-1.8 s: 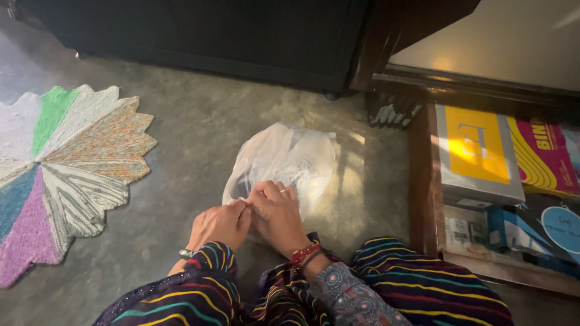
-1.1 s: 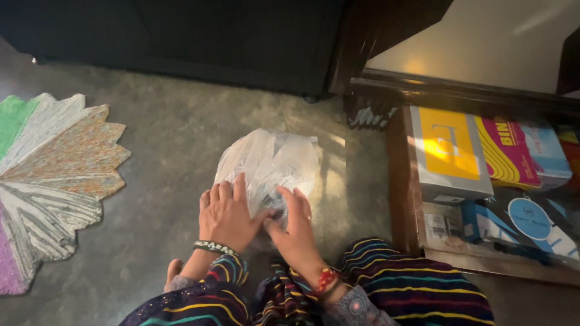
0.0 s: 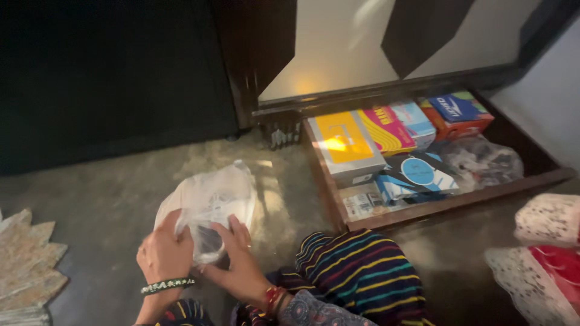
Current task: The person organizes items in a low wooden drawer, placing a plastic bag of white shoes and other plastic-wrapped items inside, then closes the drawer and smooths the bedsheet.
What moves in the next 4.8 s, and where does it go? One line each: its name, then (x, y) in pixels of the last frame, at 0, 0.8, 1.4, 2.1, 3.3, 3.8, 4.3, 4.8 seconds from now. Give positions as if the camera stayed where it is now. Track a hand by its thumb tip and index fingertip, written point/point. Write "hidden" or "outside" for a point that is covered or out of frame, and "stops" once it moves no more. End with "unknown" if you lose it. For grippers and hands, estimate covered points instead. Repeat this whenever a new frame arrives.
plastic bag of white shoes: (208, 213) (351, 165) (397, 152) (383, 135) (374, 133) (376, 130) (366, 133) (360, 133)
black and blue shoebox: (415, 177) (415, 177) (415, 177) (415, 177) (422, 177) (444, 177) (450, 175) (449, 176)
left hand: (186, 230)/(179, 211) (340, 190)/(346, 162) (385, 151)/(393, 137) (359, 131)/(367, 118) (404, 181)/(410, 176) (404, 182)/(409, 173) (397, 179)/(410, 164) (380, 192)/(404, 166)
right hand: (202, 272)/(215, 225) (319, 243)/(361, 197) (366, 199)/(392, 165) (393, 178)/(397, 154) (425, 184)/(452, 164) (400, 195)/(408, 164) (407, 210)/(407, 173) (431, 194)/(455, 167)

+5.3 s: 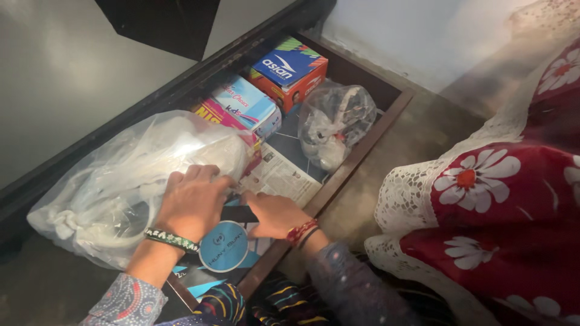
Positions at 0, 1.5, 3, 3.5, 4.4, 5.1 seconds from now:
plastic bag of white shoes: (140, 186) (174, 164) (174, 164) (161, 160) (189, 142) (189, 142)
left hand: (223, 198)/(232, 184) (274, 203)/(276, 166) (270, 200)/(270, 191) (253, 178)/(268, 148) (274, 139)/(272, 109) (261, 144)/(256, 137)
right hand: (252, 237)/(248, 199) (288, 169)/(300, 137) (280, 200)/(278, 177) (263, 218)/(261, 175) (261, 188)/(276, 143) (269, 175)/(279, 145)

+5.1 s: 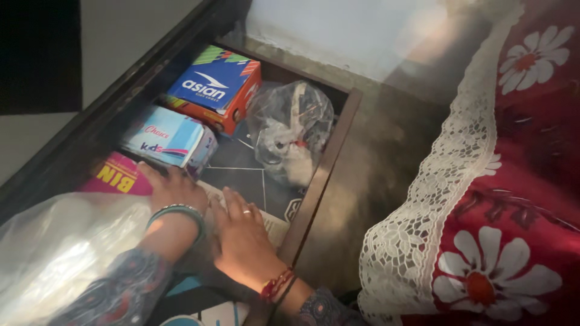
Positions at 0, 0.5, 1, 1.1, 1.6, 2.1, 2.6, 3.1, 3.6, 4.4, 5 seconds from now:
plastic bag of white shoes: (63, 258) (63, 258) outside outside outside (65, 323) outside (247, 216) (270, 192) (253, 204) (249, 209)
left hand: (197, 195)/(190, 185) (189, 209)/(194, 180) (173, 256)/(173, 215) (166, 264)/(167, 222) (133, 309)/(98, 269) (116, 306)/(69, 287) (117, 284)/(83, 281) (232, 173)/(214, 155) (253, 163)/(252, 142) (221, 207)/(231, 187) (249, 227)/(235, 187)
right hand: (214, 238)/(217, 198) (206, 276)/(204, 222) outside/(182, 267) outside/(177, 279) outside/(161, 296) outside/(164, 299) outside/(174, 291) (243, 257)/(284, 198) (259, 217)/(300, 177) (249, 229)/(285, 191) (252, 228)/(282, 197)

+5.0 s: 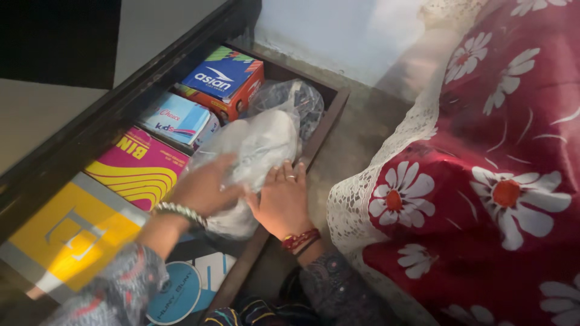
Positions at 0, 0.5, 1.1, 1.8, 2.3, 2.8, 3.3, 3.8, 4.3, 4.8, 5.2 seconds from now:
plastic bag of white shoes: (245, 170) (235, 170) (236, 172) (237, 178) (238, 177) (234, 175) (240, 178) (244, 179) (239, 178) (235, 175) (234, 168)
left hand: (244, 187)/(235, 153) (247, 226)/(242, 180) (238, 238)/(235, 187) (228, 242)/(239, 221) (242, 234)/(232, 214) (242, 228)/(231, 208) (223, 224)/(217, 202) (198, 235)/(213, 217) (195, 223)/(210, 207) (195, 228)/(207, 204) (174, 190)/(183, 158)
right hand: (246, 189)/(275, 167) (254, 201)/(276, 178) (257, 198)/(273, 146) (254, 205)/(266, 178) (253, 204)/(268, 166) (250, 198)/(264, 162) (244, 229)/(243, 169) (246, 198)/(236, 176) (245, 179)/(238, 168) (244, 179)/(235, 166) (201, 253)/(192, 215)

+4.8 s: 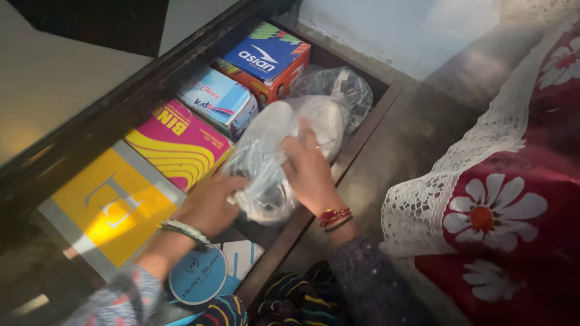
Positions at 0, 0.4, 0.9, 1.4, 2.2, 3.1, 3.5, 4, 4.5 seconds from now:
plastic bag of white shoes: (281, 157) (281, 150) (280, 151) (278, 147) (283, 153) (292, 133) (294, 99) (208, 139) (211, 144)
left hand: (234, 205)/(247, 182) (215, 164)/(227, 134) (224, 160)/(222, 132) (227, 155)/(217, 122) (266, 204)/(263, 155) (264, 125)/(261, 107) (243, 105)/(249, 79) (185, 146)/(194, 127) (188, 152)/(195, 130)
right hand: (288, 162)/(281, 147) (239, 231)/(234, 192) (250, 205)/(254, 192) (249, 207)/(256, 188) (272, 176)/(272, 155) (275, 147)/(282, 123) (262, 149)/(283, 106) (235, 192)/(232, 149) (295, 137)/(333, 102)

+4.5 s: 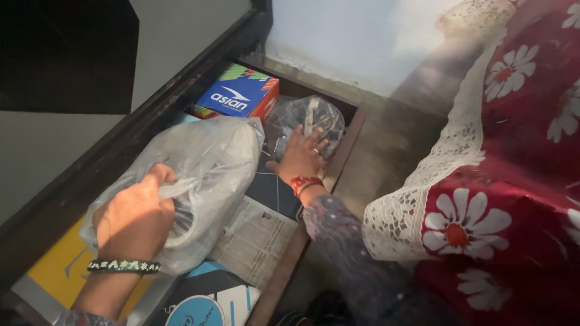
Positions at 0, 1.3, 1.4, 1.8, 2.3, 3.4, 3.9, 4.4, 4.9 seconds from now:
clear plastic bag of dark sandals: (306, 129) (292, 126) (280, 111) (286, 118) (287, 117) (297, 139) (302, 143) stops
right hand: (272, 166)/(302, 128) (299, 139)/(300, 131) (296, 137)/(296, 130) (322, 143)/(318, 131) (257, 145)/(255, 99) (267, 189)/(255, 163) (274, 131)/(277, 110) (284, 136)/(292, 120) (289, 126)/(303, 107)

